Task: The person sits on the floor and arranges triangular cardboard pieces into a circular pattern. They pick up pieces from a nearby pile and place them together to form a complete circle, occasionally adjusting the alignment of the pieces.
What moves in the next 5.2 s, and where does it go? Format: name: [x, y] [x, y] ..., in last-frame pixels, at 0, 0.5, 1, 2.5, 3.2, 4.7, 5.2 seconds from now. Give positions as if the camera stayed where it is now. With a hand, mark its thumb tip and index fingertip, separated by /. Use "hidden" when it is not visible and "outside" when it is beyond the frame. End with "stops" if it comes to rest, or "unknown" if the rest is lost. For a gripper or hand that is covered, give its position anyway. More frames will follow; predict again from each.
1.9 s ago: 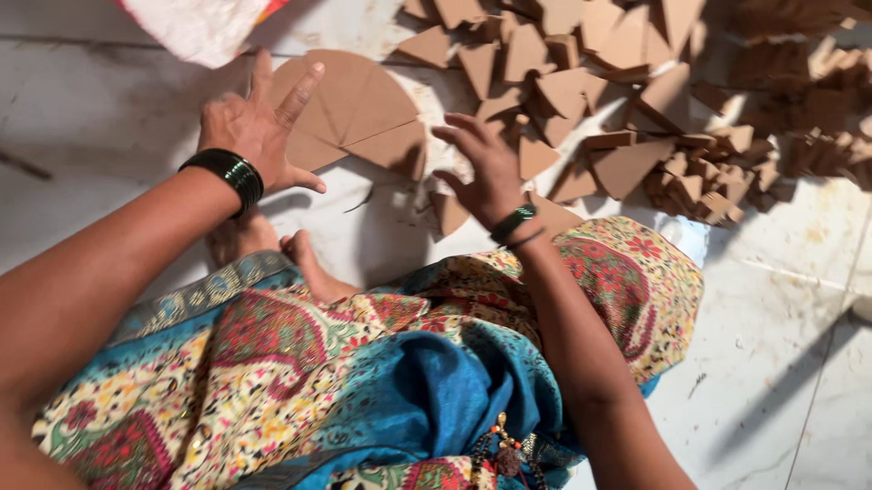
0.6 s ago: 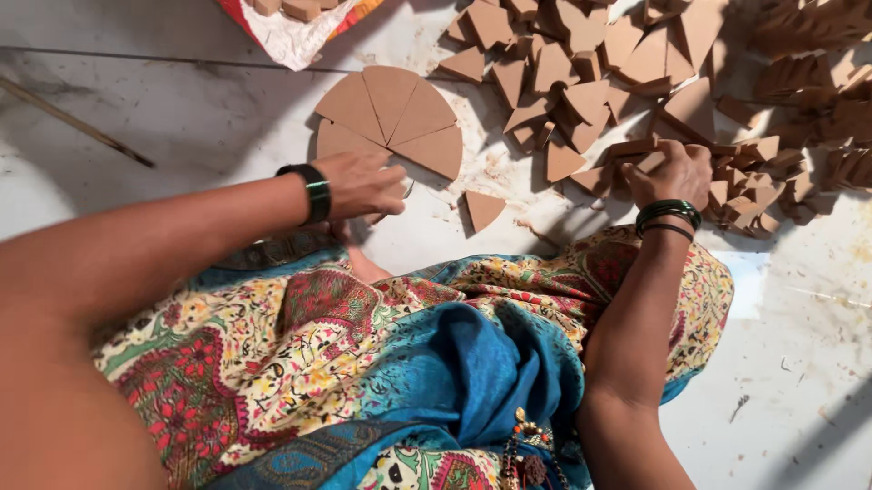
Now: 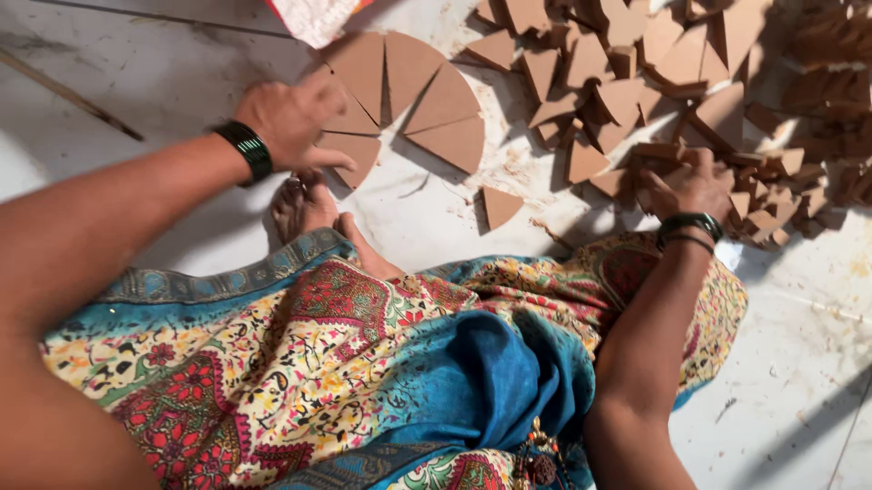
brown cardboard wedge: [343, 114] [337, 104] [337, 104] [367, 122] [345, 117] [358, 126] [353, 116]
brown cardboard wedge: [360, 71] [362, 63] [362, 63] [377, 78] [372, 77] stops
brown cardboard wedge: [354, 157] [332, 146] [377, 199] [384, 176] stops
brown cardboard wedge: [657, 163] [477, 201] [408, 210] [425, 175] stops
left hand: [347, 170]/[345, 113] [352, 199]/[381, 190] [355, 210]/[378, 204] [376, 161]/[366, 40] [352, 211]/[330, 171] [357, 151]/[374, 53] [338, 157]/[346, 101]
right hand: [647, 174]/[690, 158] [489, 183]/[486, 146] [417, 249]/[405, 202] [450, 206]/[486, 110] [451, 205]/[478, 115] [719, 56]/[731, 33] [779, 55]/[774, 45]

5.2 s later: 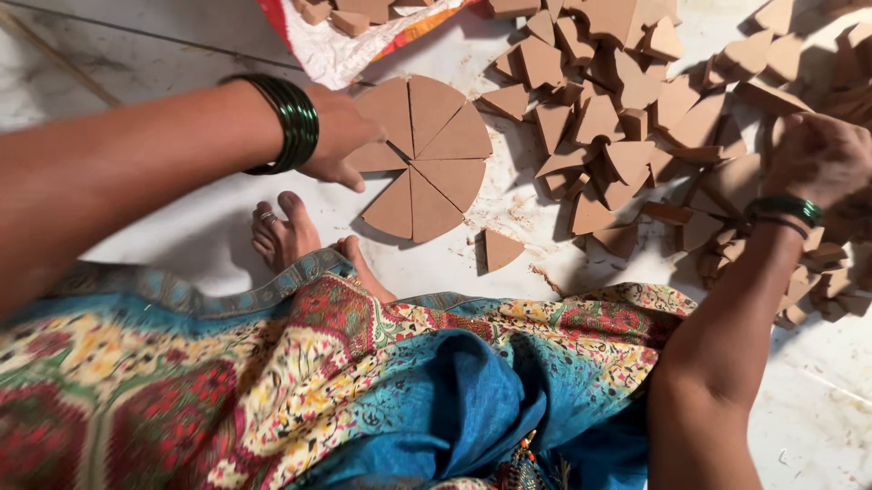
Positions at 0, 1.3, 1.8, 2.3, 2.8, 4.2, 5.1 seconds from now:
brown cardboard wedge: [376, 157] [376, 157] [376, 157] [376, 157] [376, 157] [375, 146] [362, 139]
brown cardboard wedge: hidden hidden [745, 127] [472, 139] [371, 189] [370, 185] [371, 181]
left hand: [351, 185]/[367, 133] [235, 221]/[249, 182] [326, 200]/[330, 178] [361, 218]/[340, 120] [364, 218]/[352, 158] [403, 149]/[392, 74] [386, 241]/[363, 125]
right hand: [803, 129]/[798, 118] [755, 145]/[797, 115] [737, 134]/[755, 115] [515, 143]/[508, 132] [501, 160]/[507, 136] [434, 248]/[492, 144] [490, 143]/[516, 106]

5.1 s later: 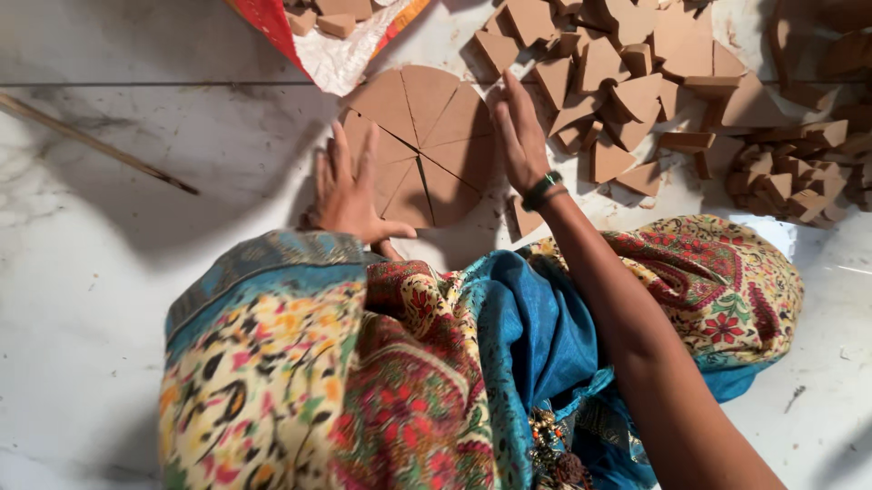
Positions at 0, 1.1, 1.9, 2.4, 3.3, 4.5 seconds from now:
left hand: [412, 233]/[366, 124] [333, 181]/[281, 128] [255, 211]/[264, 203] [338, 204]/[324, 105] [435, 104]/[432, 65] [469, 86]/[471, 52]
right hand: [494, 114]/[510, 71] [368, 199]/[360, 142] [496, 144]/[500, 103] [484, 206]/[494, 199] [695, 89]/[695, 79] [603, 129]/[639, 79]

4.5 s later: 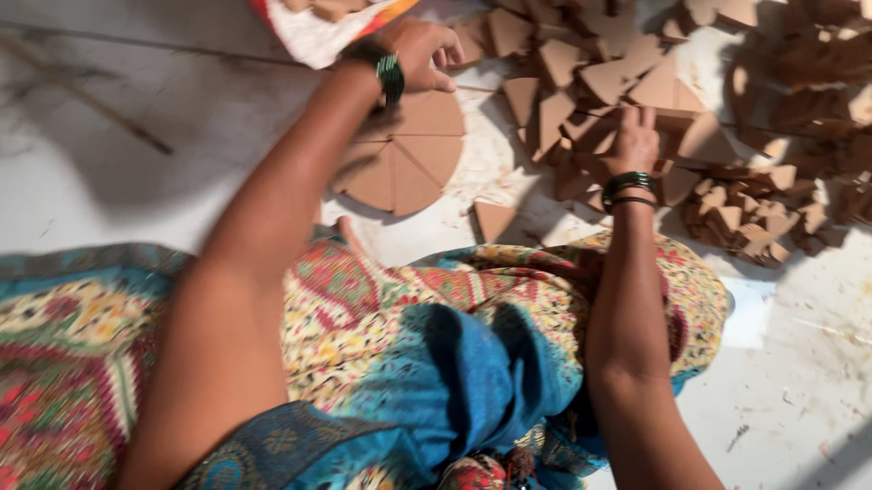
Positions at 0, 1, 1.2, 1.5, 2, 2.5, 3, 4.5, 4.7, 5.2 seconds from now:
brown cardboard wedge: [342, 121] [342, 121] [342, 121] [342, 121] [342, 121] [342, 121] [342, 121] [357, 131] [355, 133] [362, 129]
brown cardboard wedge: [373, 90] [373, 90] [373, 90] [373, 90] [373, 90] [373, 90] [373, 90] [394, 103] stops
brown cardboard wedge: [433, 155] [433, 155] [433, 155] [433, 155] [433, 155] [433, 155] [433, 155] [454, 159] [459, 163] [450, 160]
brown cardboard wedge: [371, 184] [379, 212] [374, 226] [381, 235] [392, 249] [402, 263] stops
brown cardboard wedge: [411, 185] [411, 185] [411, 185] [411, 185] [432, 199] [418, 191] [414, 184] stops
brown cardboard wedge: hidden [512, 129] [498, 143] [434, 189] [377, 195] [384, 189] [383, 186] [378, 191] stops
left hand: [455, 93]/[460, 62] [362, 224]/[376, 211] [363, 230]/[380, 216] [386, 263]/[390, 258] [388, 298]/[414, 290] [369, 231]/[392, 211] [368, 212]/[390, 199] [378, 71]/[377, 57] [374, 118]/[359, 79] [352, 157]/[352, 89]
right hand: [578, 156]/[615, 113] [551, 135]/[503, 132] [532, 153]/[495, 165] [461, 205]/[460, 174] [400, 237]/[392, 205] [444, 247]/[427, 207] [433, 219]/[435, 190] [465, 205]/[480, 122] [468, 205]/[497, 113] [460, 196]/[489, 120]

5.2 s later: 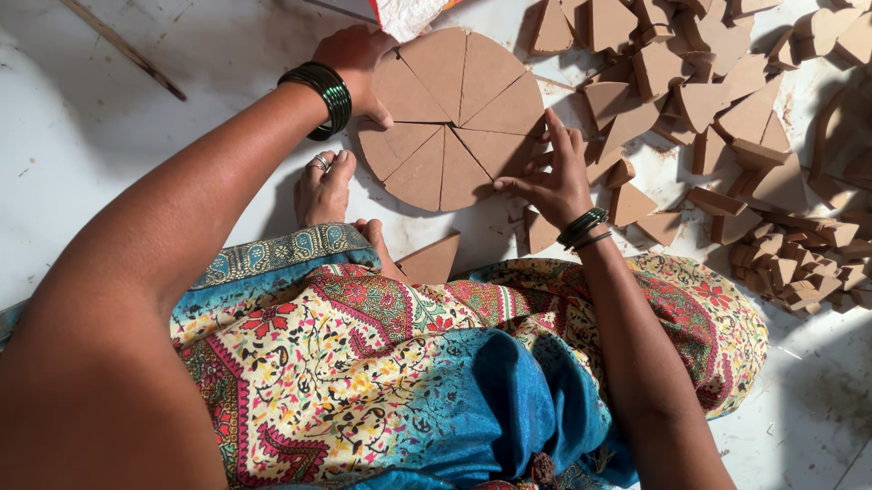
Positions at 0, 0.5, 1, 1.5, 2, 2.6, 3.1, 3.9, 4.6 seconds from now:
left hand: [386, 123]/[397, 42] [387, 123]/[386, 52] [440, 39]/[428, 24] [431, 23]/[403, 15] [424, 30]/[383, 7] [380, 192]/[378, 57] [381, 183]/[379, 52] [435, 160]/[434, 90] [413, 256]/[449, 254]
right hand: [497, 188]/[546, 108] [494, 178]/[545, 107] [493, 176]/[544, 107] [495, 176]/[543, 107] [494, 175]/[540, 107] [496, 174]/[540, 109] [496, 177]/[538, 110] [618, 146]/[650, 100] [578, 194]/[614, 163]

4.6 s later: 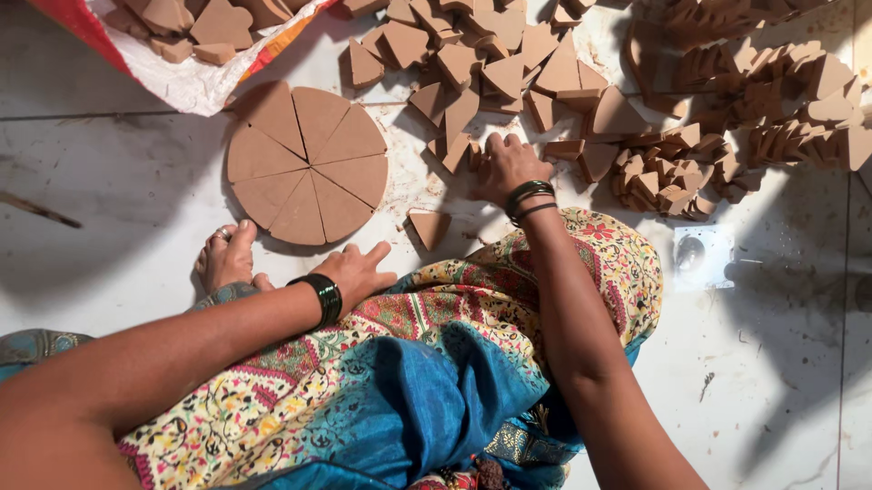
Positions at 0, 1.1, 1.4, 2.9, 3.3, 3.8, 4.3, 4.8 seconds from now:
brown cardboard wedge: hidden [458, 159] [458, 157] [461, 176] [460, 184] [467, 182] [457, 194] [457, 194]
brown cardboard wedge: [616, 114] [616, 114] [616, 114] hidden [608, 115] [614, 105] [523, 105] [519, 92]
left hand: [346, 295]/[379, 282] [445, 157]/[441, 142] [456, 166]/[450, 146] [465, 190]/[440, 191] [465, 186]/[444, 187] [470, 186]/[450, 182] [471, 155]/[454, 137] [399, 155]/[359, 129]
right hand: [474, 189]/[493, 152] [523, 152]/[512, 119] [511, 139]/[512, 127] [593, 73]/[599, 43] [577, 141]/[622, 84] [588, 130]/[633, 75] [529, 147]/[532, 69] [516, 116]/[531, 63]

